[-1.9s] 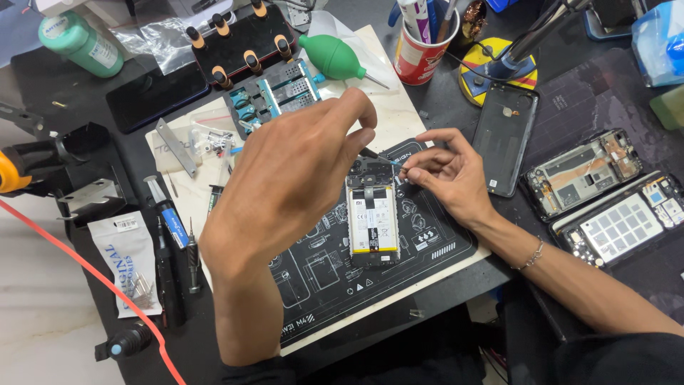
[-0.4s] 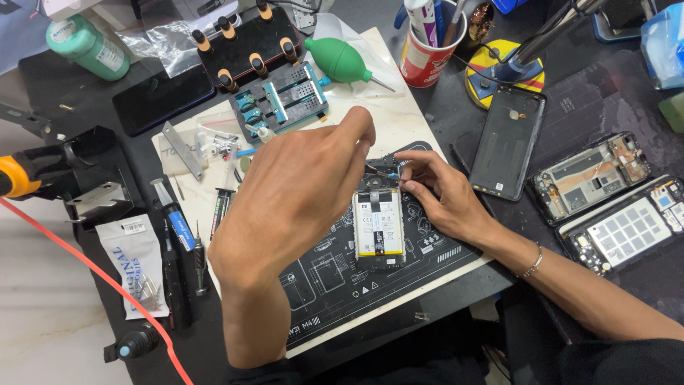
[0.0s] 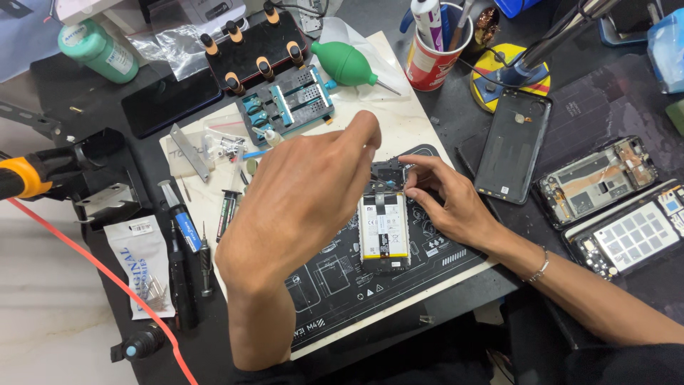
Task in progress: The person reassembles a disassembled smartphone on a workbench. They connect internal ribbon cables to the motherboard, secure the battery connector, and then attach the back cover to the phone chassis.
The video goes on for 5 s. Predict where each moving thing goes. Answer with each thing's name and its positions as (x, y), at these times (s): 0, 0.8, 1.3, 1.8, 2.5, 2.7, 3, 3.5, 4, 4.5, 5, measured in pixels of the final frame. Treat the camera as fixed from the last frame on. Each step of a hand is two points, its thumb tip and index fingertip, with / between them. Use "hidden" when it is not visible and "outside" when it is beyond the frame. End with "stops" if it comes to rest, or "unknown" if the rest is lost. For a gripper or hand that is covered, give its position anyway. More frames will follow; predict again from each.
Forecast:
open smartphone chassis with white battery: (383, 219) (383, 216) (386, 217) (390, 216) (392, 217) (394, 219) (397, 240) (402, 242) (407, 249) stops
left hand: (370, 149)/(357, 144) (382, 154)/(370, 149) (380, 153)/(362, 149) (385, 150)/(371, 145) (388, 154)/(374, 148) (385, 162)/(380, 149) (405, 166)/(412, 138) (401, 172)/(418, 122) (396, 209)/(408, 148) (403, 193)/(446, 120) (420, 183)/(456, 126)
right hand: (408, 195)/(401, 160) (410, 198)/(406, 159) (412, 201)/(409, 161) (412, 198)/(412, 164) (411, 242)/(398, 156) (415, 249)/(399, 154) (403, 243)/(404, 160) (401, 237)/(406, 159) (402, 236)/(404, 149) (402, 229)/(402, 155) (405, 224)/(401, 163)

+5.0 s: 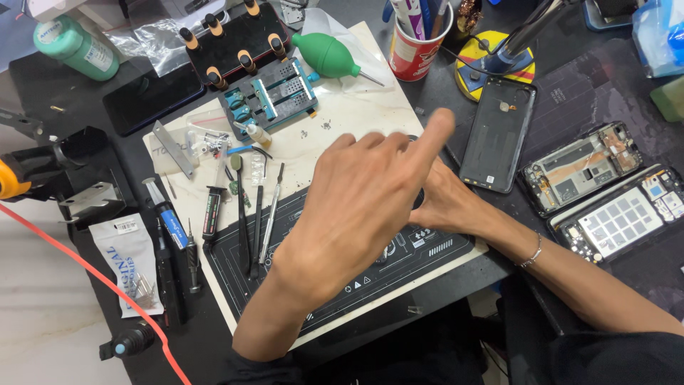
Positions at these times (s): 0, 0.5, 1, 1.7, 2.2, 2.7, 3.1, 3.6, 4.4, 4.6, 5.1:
black precision screwdriver with blue tape: hidden hidden hidden hidden (331, 166) (239, 173) (221, 177) (226, 185) (222, 178) (213, 179) (201, 176)
open smartphone chassis with white battery: (382, 243) (380, 242) (374, 240) (363, 237) (335, 208) (325, 221) (314, 229) (304, 238) (294, 216) (272, 189) (272, 189)
left hand: (399, 177)/(431, 119) (384, 188)/(384, 153) (394, 182)/(422, 127) (383, 197)/(398, 103) (315, 147)/(314, 129) (212, 161)/(209, 160) (188, 171)/(192, 160) (203, 171)/(202, 165) (198, 167)/(201, 161) (183, 168)/(185, 165) (166, 167)/(170, 166)
right hand: (393, 218)/(386, 156) (388, 230)/(397, 148) (395, 219)/(384, 164) (384, 231)/(387, 153) (382, 237)/(377, 149) (372, 275)/(351, 220) (374, 270)/(353, 220) (373, 269)/(355, 222) (350, 221)/(343, 204) (324, 230)/(313, 203) (311, 243)/(305, 198)

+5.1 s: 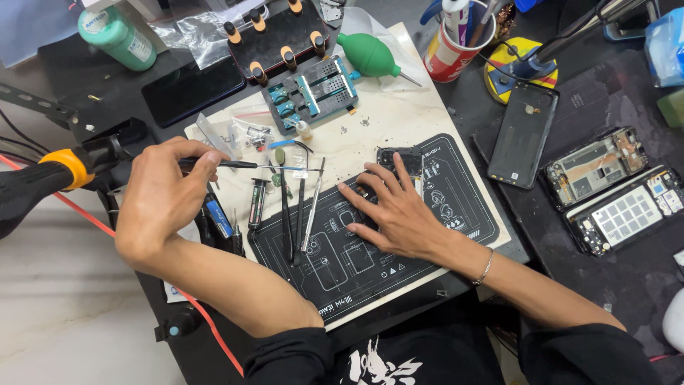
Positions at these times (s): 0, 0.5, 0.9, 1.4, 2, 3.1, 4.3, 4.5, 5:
black precision screwdriver with blue tape: (246, 165) (267, 164) (285, 162) (303, 153) (314, 145) (380, 147) stops
open smartphone chassis with white battery: (400, 171) (405, 202) (423, 207) (431, 211) (443, 208) (465, 204) stops
left hand: (215, 156)/(215, 154) (241, 152)/(238, 155) (263, 149)/(260, 145) (280, 140)/(279, 136) (288, 132)/(290, 130) (367, 130)/(361, 129) stops
right hand: (349, 231)/(343, 188) (386, 196)/(398, 156) (402, 208)/(406, 164) (421, 192)/(418, 160) (429, 187)/(429, 159) (431, 190)/(430, 181) (436, 184)/(435, 176) stops

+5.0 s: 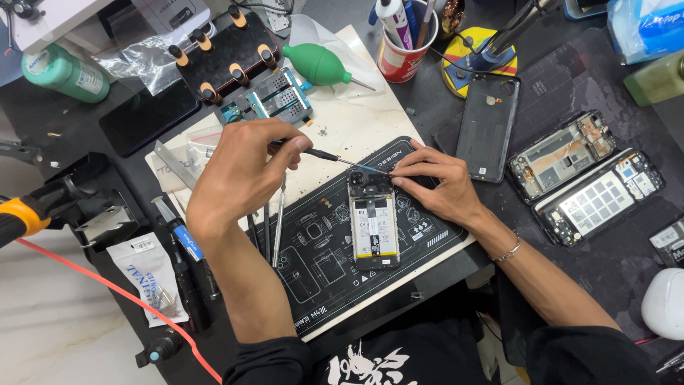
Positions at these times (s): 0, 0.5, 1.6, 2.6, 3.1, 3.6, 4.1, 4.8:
black precision screwdriver with blue tape: (325, 155) (326, 154) (333, 152) (336, 156) (344, 152) (352, 139) (360, 151) hidden
left hand: (302, 142)/(303, 139) (308, 144)/(303, 134) (317, 140)/(314, 131) (326, 145)/(321, 137) (366, 162)/(352, 151) (379, 145)/(356, 141) (376, 153)/(365, 144) (386, 151)/(384, 137)

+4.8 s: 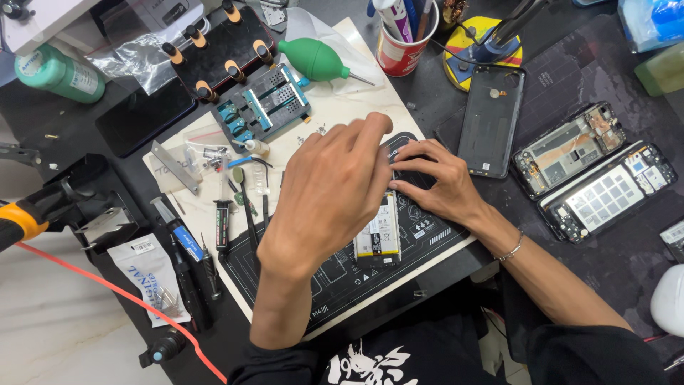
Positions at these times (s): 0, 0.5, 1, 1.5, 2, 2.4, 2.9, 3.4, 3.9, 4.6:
black precision screwdriver with blue tape: hidden hidden hidden hidden hidden (303, 169) (261, 211) (295, 240) (297, 238) (305, 236)
left hand: (383, 151)/(380, 137) (396, 160)/(397, 134) (394, 162)/(400, 128) (378, 143)/(367, 140) (363, 149)/(348, 146) (293, 163)/(292, 148) (261, 197)/(259, 188) (303, 238)/(288, 250) (309, 242)/(299, 246) (352, 226)/(339, 205)

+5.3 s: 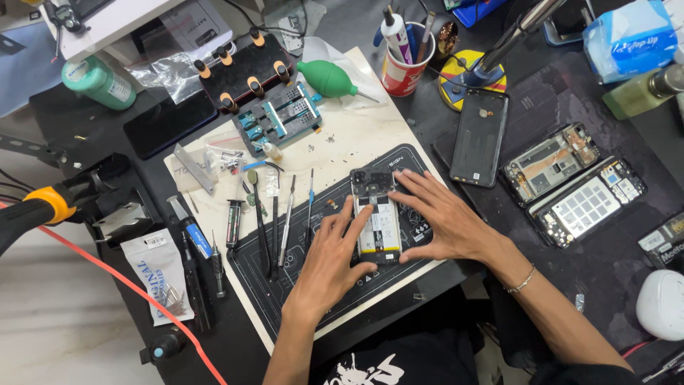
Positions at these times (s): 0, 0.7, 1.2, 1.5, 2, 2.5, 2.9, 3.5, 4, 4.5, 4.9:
open smartphone chassis with white battery: (376, 216) (377, 190) (389, 191) (388, 189) (383, 180) stops
black phone back cover: (480, 137) (480, 137) (485, 142) (480, 143) (435, 164) (424, 172) (412, 169) (426, 162) (451, 168) (432, 195) (437, 201)
left hand: (375, 274)/(368, 204) (376, 246)/(367, 195) (384, 207)/(382, 181) (394, 197)/(397, 179) (419, 194)/(415, 170) (411, 193)/(418, 168) (424, 207)/(420, 161) (443, 247)/(443, 216) (439, 238)/(437, 222) (431, 194)/(421, 146) (446, 206)/(447, 163)
right hand: (401, 264)/(391, 193) (406, 211)/(407, 175) (499, 143)/(514, 121) (504, 141)/(516, 118) (456, 159)/(457, 136) (453, 166)/(427, 153) (442, 162)/(409, 158) (459, 151)/(406, 154) (489, 156)/(434, 152) (461, 179)/(423, 178) (469, 179)/(424, 177)

